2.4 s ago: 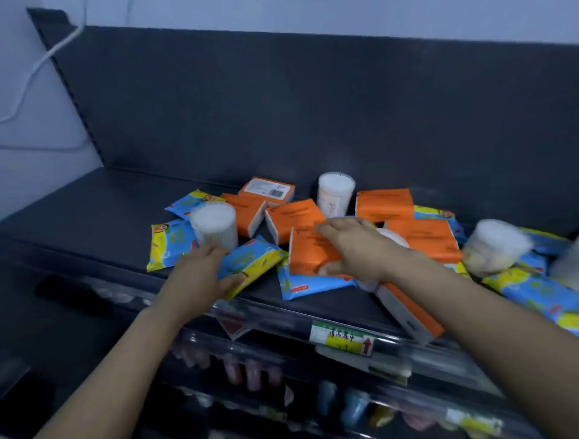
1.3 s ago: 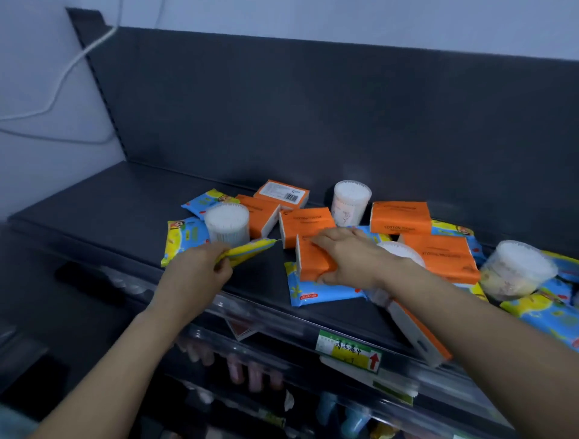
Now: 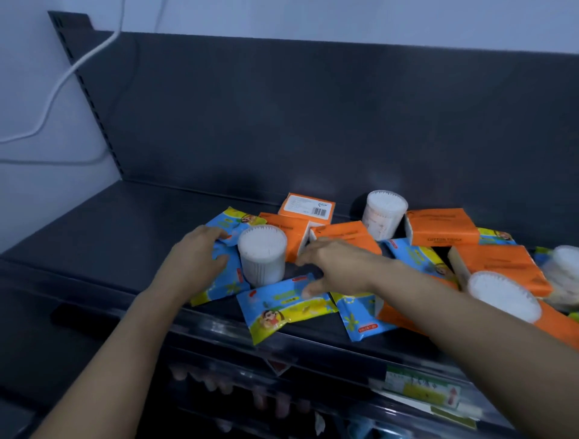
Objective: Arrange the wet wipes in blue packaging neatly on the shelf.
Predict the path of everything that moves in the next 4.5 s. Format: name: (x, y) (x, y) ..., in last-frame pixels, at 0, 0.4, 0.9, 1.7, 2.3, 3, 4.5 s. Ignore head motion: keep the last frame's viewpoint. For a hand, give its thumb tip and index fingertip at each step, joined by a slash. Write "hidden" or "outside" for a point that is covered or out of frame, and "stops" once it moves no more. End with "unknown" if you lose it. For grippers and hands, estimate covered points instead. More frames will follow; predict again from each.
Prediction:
blue wet wipes pack: (285, 306) (291, 304) (331, 212) (308, 193) (361, 152) (373, 164) (349, 186)
blue wet wipes pack: (223, 276) (219, 272) (219, 274) (181, 242) (281, 161) (317, 178) (295, 178)
left hand: (227, 252)/(227, 232) (221, 283)/(207, 242) (230, 278)/(209, 256) (173, 240)/(163, 231) (274, 167)/(271, 148) (304, 186)/(299, 176) (286, 187)/(285, 181)
right hand: (299, 292)/(294, 260) (296, 310)/(287, 281) (335, 216)/(342, 211) (321, 197)/(322, 190) (379, 162)/(377, 151) (398, 171)/(387, 164) (365, 191)/(360, 185)

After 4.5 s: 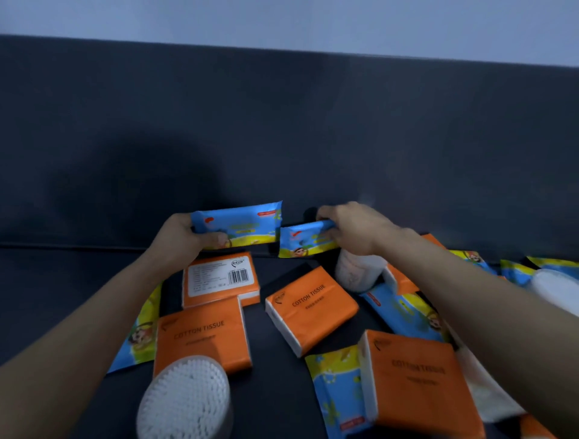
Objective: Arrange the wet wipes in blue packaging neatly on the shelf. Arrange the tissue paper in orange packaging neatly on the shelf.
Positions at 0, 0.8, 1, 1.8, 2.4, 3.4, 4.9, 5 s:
blue wet wipes pack: (309, 239) (347, 246) (346, 247) (352, 246) (354, 236) stops
blue wet wipes pack: (238, 225) (299, 248) (289, 249) (290, 255) (323, 265) hidden hidden hidden
orange cotton tissue pack: (312, 309) (312, 309) (312, 309) (312, 309) (307, 324) (348, 282) outside outside
orange cotton tissue pack: (405, 275) (405, 275) (405, 275) (405, 275) (405, 275) (454, 271) outside outside
left hand: (227, 238)/(226, 230) (281, 255)/(276, 246) (273, 250)/(266, 242) (275, 243)/(250, 241) (331, 298)/(319, 264) (365, 308)/(345, 238) outside outside
right hand: (327, 231)/(320, 223) (373, 236)/(370, 242) (370, 235)/(371, 236) (381, 219)/(376, 216) (393, 246)/(386, 235) (420, 300)/(439, 236) outside outside

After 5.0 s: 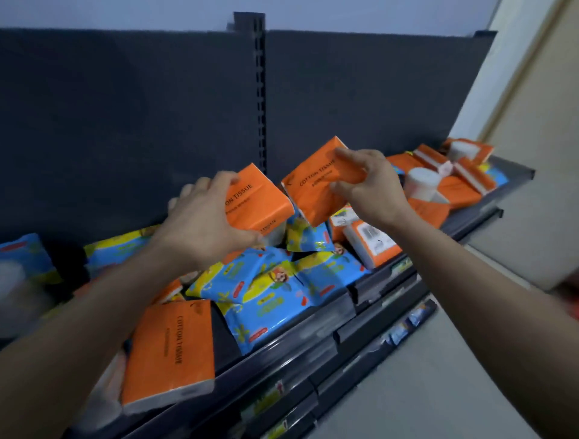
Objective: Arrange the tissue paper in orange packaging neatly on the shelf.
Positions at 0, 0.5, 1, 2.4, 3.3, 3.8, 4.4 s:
orange cotton tissue pack: (254, 203) (399, 196) (414, 181) (474, 127) (440, 120) (435, 140) (429, 145)
orange cotton tissue pack: (321, 180) (441, 173) (441, 163) (487, 120) (456, 112) (443, 131) (441, 141)
left hand: (265, 233)/(244, 171) (410, 221)/(383, 169) (425, 203)/(400, 155) (478, 144)/(463, 112) (441, 134)/(432, 102) (440, 149)/(427, 126) (437, 153)/(421, 135)
right hand: (331, 184)/(337, 147) (458, 170)/(462, 142) (459, 155)/(458, 134) (501, 118)/(506, 97) (465, 113)/(468, 98) (456, 129)/(453, 118) (454, 138)/(449, 128)

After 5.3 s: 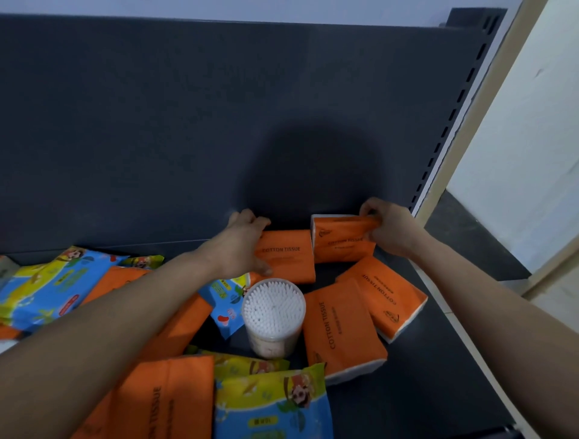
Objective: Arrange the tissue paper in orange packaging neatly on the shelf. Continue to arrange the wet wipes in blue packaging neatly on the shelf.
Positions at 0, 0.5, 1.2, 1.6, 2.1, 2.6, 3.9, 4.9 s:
orange cotton tissue pack: (282, 257) (273, 244) (241, 246) (241, 246) (241, 246) (241, 246) (241, 246) hidden
orange cotton tissue pack: (344, 238) (335, 239) (323, 239) (323, 239) (323, 239) (323, 239) (323, 239) hidden
blue wet wipes pack: (60, 288) (60, 288) (60, 288) (60, 288) (60, 288) (60, 288) (50, 281) hidden
blue wet wipes pack: (228, 300) (228, 300) (228, 300) (228, 300) (228, 300) (228, 300) (163, 249) outside
left hand: (275, 270)/(273, 218) (256, 236)/(259, 216) (228, 233)/(234, 211) (107, 265)/(117, 240) (17, 315)/(31, 284) (131, 271)/(141, 242) (65, 276)/(46, 252) unknown
right hand: (373, 231)/(360, 219) (350, 233)/(348, 214) (323, 217)/(323, 193) (186, 249)/(197, 218) (124, 288)/(142, 242) (228, 297)/(244, 246) (191, 248)/(193, 232) outside

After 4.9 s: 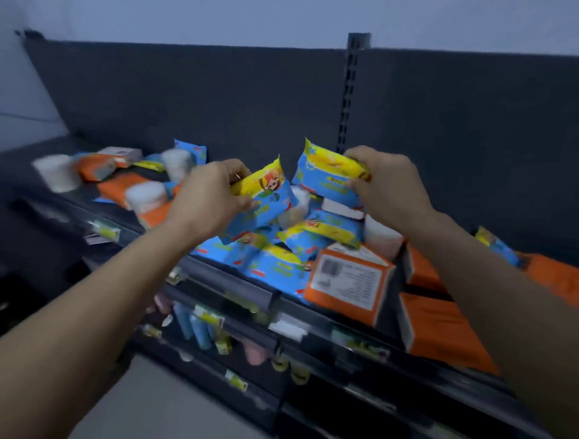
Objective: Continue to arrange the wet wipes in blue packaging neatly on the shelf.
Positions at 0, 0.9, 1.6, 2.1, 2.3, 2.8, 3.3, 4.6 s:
blue wet wipes pack: (259, 199) (102, 147) (126, 143) (141, 156) (147, 160) (148, 164) (146, 168) (141, 147)
blue wet wipes pack: (329, 175) (175, 133) (166, 122) (179, 136) (178, 142) (177, 144) (175, 145) (156, 138)
left hand: (257, 203)/(251, 186) (99, 150)/(95, 138) (124, 144)/(129, 136) (140, 155)/(147, 149) (148, 157)/(158, 150) (150, 160)/(161, 154) (144, 167)/(163, 156) (136, 168)/(146, 162)
right hand: (348, 183)/(342, 159) (194, 137)/(188, 126) (185, 128)/(185, 116) (195, 142)/(194, 134) (193, 150)/(193, 142) (190, 153)/(197, 143) (193, 153)/(195, 147) (164, 180)/(169, 176)

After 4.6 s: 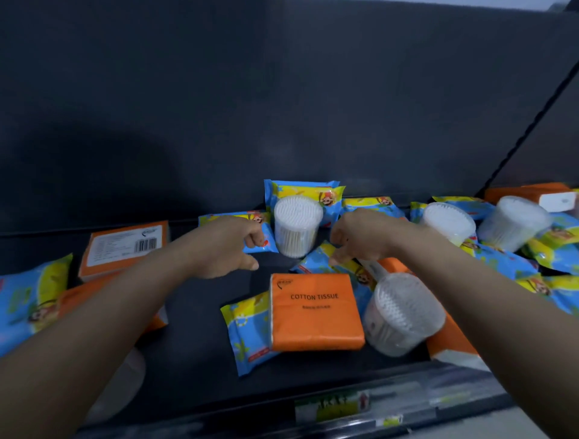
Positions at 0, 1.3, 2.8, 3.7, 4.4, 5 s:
blue wet wipes pack: (249, 331) (236, 279) (228, 250) (230, 237) (222, 269) (222, 269)
blue wet wipes pack: (337, 267) (337, 268) (343, 216) (315, 215) (311, 212) (311, 212)
left hand: (260, 263)/(264, 242) (226, 286)/(222, 257) (212, 252)/(213, 224) (217, 235)/(221, 207) (232, 224)/(233, 202) (379, 247)/(379, 216)
right hand: (329, 260)/(352, 250) (342, 272)/(350, 252) (337, 215)/(330, 209) (329, 211)/(318, 195) (350, 204)/(341, 190) (441, 236)/(430, 217)

